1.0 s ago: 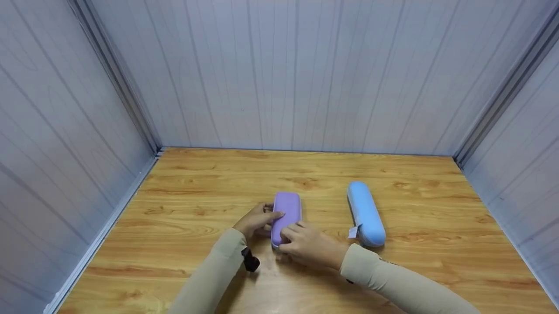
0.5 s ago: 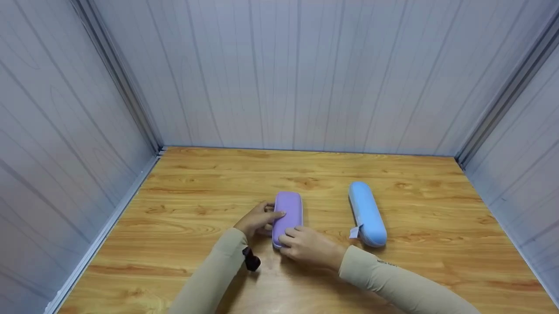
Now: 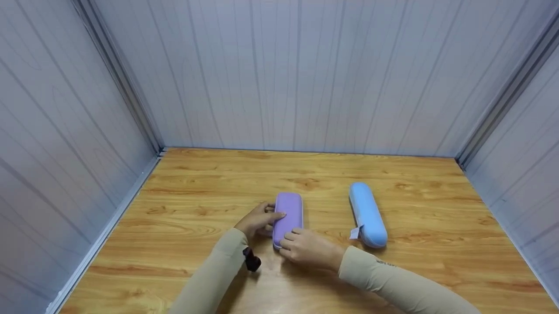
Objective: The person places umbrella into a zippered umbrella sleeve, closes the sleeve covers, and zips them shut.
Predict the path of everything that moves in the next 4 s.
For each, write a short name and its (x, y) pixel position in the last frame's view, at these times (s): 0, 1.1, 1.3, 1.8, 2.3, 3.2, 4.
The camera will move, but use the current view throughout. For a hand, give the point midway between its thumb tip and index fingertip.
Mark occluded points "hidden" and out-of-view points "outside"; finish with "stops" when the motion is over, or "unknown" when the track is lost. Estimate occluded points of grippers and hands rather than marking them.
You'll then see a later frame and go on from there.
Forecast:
right hand: (283, 248) (296, 248) (297, 249) (298, 247) (303, 245) (305, 239) (312, 231)

